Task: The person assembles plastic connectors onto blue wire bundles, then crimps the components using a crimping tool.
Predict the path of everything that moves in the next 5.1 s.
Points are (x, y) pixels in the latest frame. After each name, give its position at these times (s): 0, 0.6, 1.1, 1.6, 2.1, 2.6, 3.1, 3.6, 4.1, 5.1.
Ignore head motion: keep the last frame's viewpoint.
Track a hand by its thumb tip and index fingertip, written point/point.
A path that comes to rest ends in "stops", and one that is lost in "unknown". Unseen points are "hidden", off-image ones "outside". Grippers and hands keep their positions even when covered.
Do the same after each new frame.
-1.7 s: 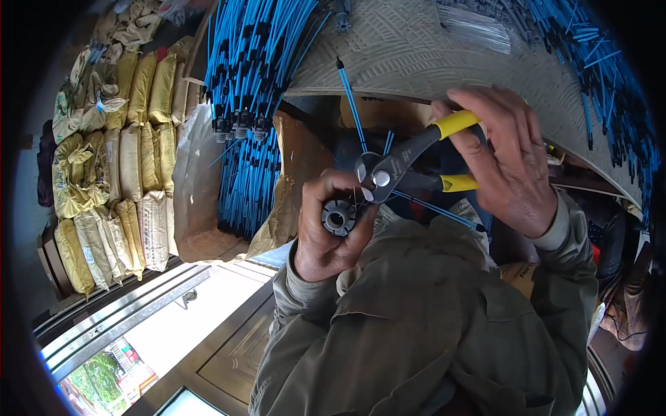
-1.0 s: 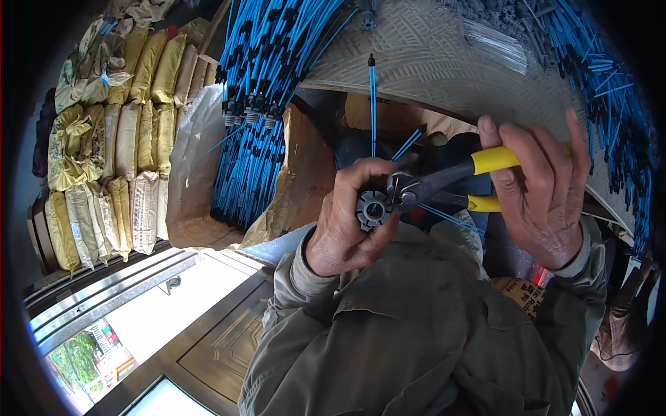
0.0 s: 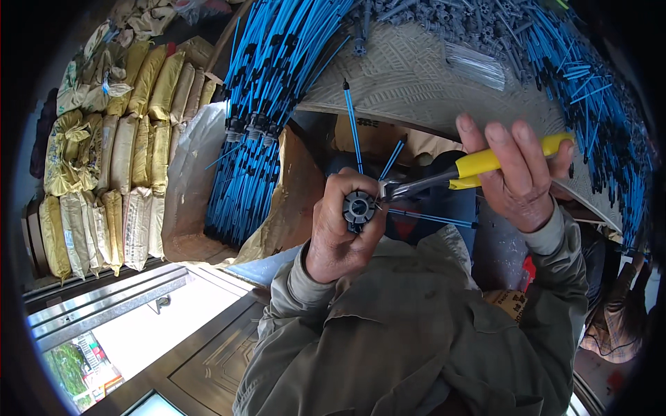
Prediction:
yellow-handled pliers: (453, 175) (425, 181) (450, 227) (437, 227) (438, 215) (445, 208) (427, 235) (423, 161) (422, 211) (452, 195)
blue rib bundle with grey hub: (362, 205) (354, 198) (374, 222) (361, 207) (370, 202) (377, 202) (374, 187) (365, 204) (345, 227) (347, 216)
left hand: (380, 206)/(372, 188) (369, 200)/(359, 179) (410, 260)/(414, 201) (389, 269)/(393, 200) (404, 248)/(407, 185) (409, 260)/(402, 185) (377, 262)/(416, 174) (413, 240)/(368, 139) (376, 224)/(364, 207) (382, 218)/(374, 199)
right hand: (463, 126)/(468, 128) (433, 159)/(443, 149) (477, 248)/(478, 202) (480, 272)/(447, 206) (470, 250)/(447, 213) (468, 222)/(470, 198) (466, 254)/(459, 282) (394, 196)/(390, 193) (454, 210)/(443, 192) (483, 195)/(474, 165)

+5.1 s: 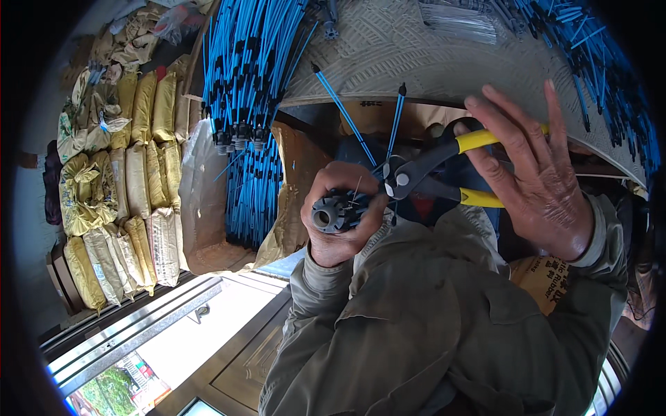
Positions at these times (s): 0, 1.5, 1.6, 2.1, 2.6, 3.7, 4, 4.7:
yellow-handled pliers: (453, 170) (450, 204) (444, 217) (443, 231) (440, 213) (411, 172) (416, 177) (408, 193)
blue rib bundle with grey hub: (343, 208) (360, 219) (364, 233) (356, 225) (348, 211) (328, 188) (328, 203) (332, 201)
left hand: (382, 204)/(367, 186) (399, 234)/(375, 193) (407, 258)/(385, 193) (390, 272)/(396, 209) (390, 267)/(387, 191) (375, 209)/(341, 164) (374, 231)/(342, 184) (377, 237)/(342, 181)
right hand: (489, 165)/(472, 132) (485, 219)/(477, 188) (486, 241)/(470, 207) (504, 277)/(461, 238) (490, 232)/(457, 187) (441, 186)/(447, 161) (454, 206)/(448, 178) (440, 207)/(433, 187)

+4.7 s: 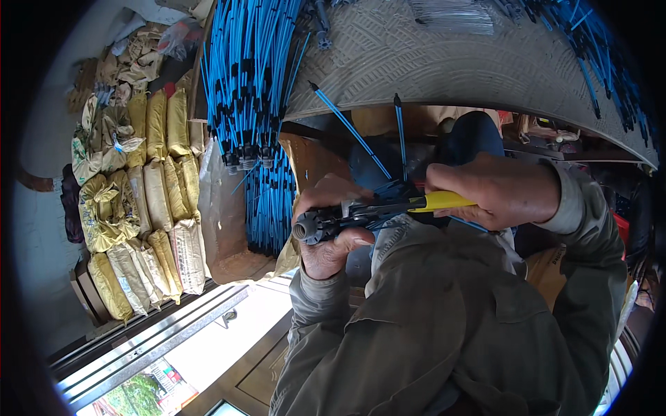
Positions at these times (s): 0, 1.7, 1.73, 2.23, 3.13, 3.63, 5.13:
yellow-handled pliers: (411, 205) (488, 46) (488, 46) (489, 61) stops
blue rib bundle with grey hub: (335, 218) (308, 220) (307, 219) (439, 230) (392, 241) (389, 244) (373, 197)
left hand: (379, 252)/(345, 197) (200, 271)/(216, 188) (195, 268)/(210, 192) (260, 196)/(289, 165) (371, 236)/(378, 212) (397, 252)/(390, 237) (371, 184)/(350, 159)
right hand: (445, 216)/(438, 197) (501, 78)/(508, 51) (499, 75)/(506, 48) (457, 241)/(438, 187) (398, 231)/(400, 218) (391, 245)/(397, 228) (450, 179)/(458, 142)

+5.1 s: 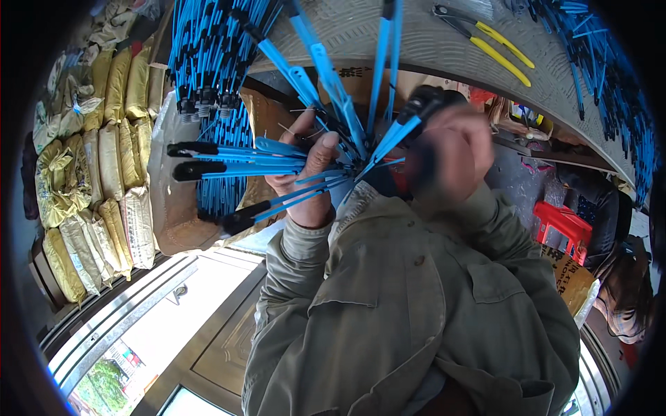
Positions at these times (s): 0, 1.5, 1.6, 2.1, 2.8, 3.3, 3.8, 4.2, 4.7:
blue rib bundle with grey hub: (338, 156) (309, 184) (316, 180) (338, 181) (372, 212) (380, 212) (384, 220) (378, 222) (391, 215)
grey slotted plastic connector: hidden hidden hidden hidden (384, 195) (389, 204) (391, 212) (381, 217) (397, 206)
left hand: (338, 141)/(317, 113) (268, 180)/(286, 154) (294, 188)/(313, 158) (329, 196)/(339, 173) (379, 214)/(379, 181) (391, 214)/(388, 191) (388, 224)/(390, 202) (381, 230)/(386, 208) (391, 220)/(381, 200)
right hand: (428, 143)/(440, 107) (450, 213)/(447, 214) (504, 97)/(499, 104) outside (415, 198)/(377, 138) (419, 207)/(389, 150) (405, 247)/(372, 170) (423, 241)/(384, 178) (406, 219)/(393, 192)

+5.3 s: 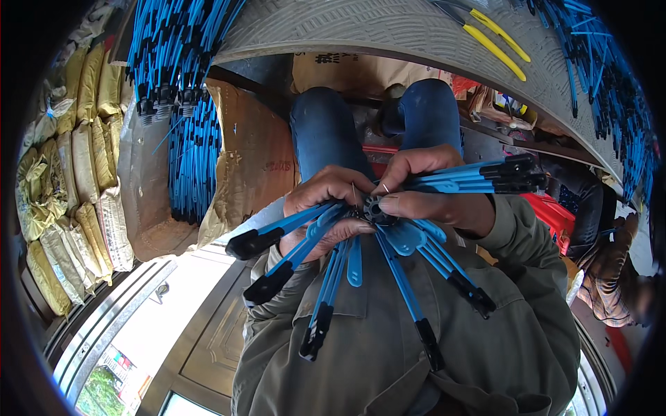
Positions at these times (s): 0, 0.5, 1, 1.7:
grey slotted plastic connector: (378, 209) (362, 205) (380, 211) (383, 222)
left hand: (374, 235)/(359, 207) (362, 224)/(352, 189) (379, 235)/(375, 194) (375, 241)/(355, 173)
right hand: (388, 212)/(383, 199) (442, 202)/(392, 193) (398, 240)/(394, 183) (387, 247)/(386, 201)

